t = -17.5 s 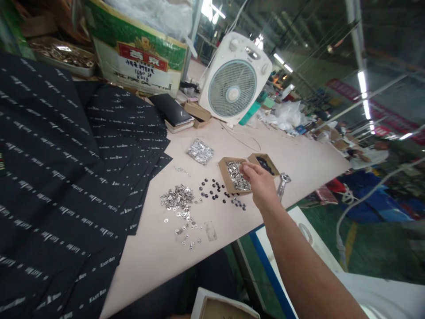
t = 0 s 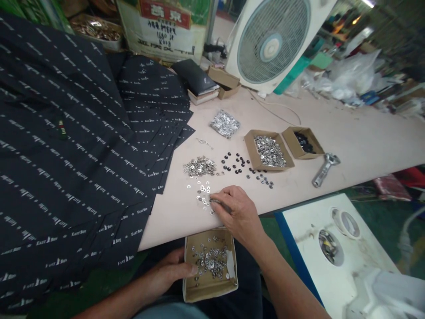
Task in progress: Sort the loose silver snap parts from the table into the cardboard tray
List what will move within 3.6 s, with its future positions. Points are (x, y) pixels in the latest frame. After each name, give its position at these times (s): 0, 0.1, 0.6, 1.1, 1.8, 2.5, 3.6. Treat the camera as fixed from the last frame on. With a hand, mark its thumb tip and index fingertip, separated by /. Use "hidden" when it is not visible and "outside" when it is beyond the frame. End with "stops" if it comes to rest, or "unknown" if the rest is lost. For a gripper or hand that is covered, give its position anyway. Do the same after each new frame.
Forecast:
right hand: (215, 202)/(210, 198) (214, 202)/(209, 201) (228, 186)/(221, 185) (219, 182)/(206, 184) (218, 171)/(206, 173) (195, 171)/(182, 176) (224, 225)/(210, 225)

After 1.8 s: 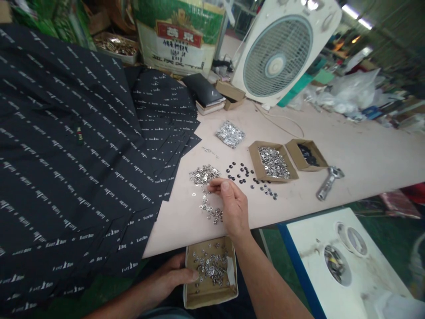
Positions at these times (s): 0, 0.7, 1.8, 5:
shallow cardboard tray with white sides: (211, 271) (210, 270) hidden outside
large pile of silver snap parts: (205, 175) (205, 175) (205, 175) (207, 190)
right hand: (224, 182)/(212, 182) (203, 180)/(189, 184) (231, 237)/(214, 235) (233, 226)/(226, 214)

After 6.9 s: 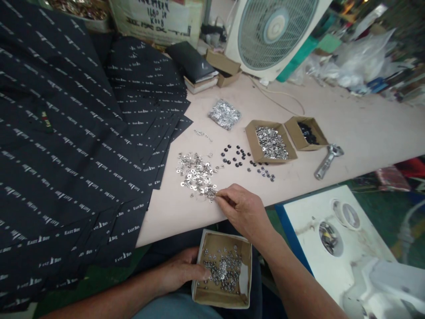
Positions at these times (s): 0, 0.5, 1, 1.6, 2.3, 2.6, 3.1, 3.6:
right hand: (219, 198)/(216, 200) (212, 202)/(207, 201) (222, 202)/(218, 204) (213, 206)/(211, 210) (219, 193)/(214, 193) (224, 190)/(223, 194) (241, 181)/(236, 182) (221, 194)/(218, 194)

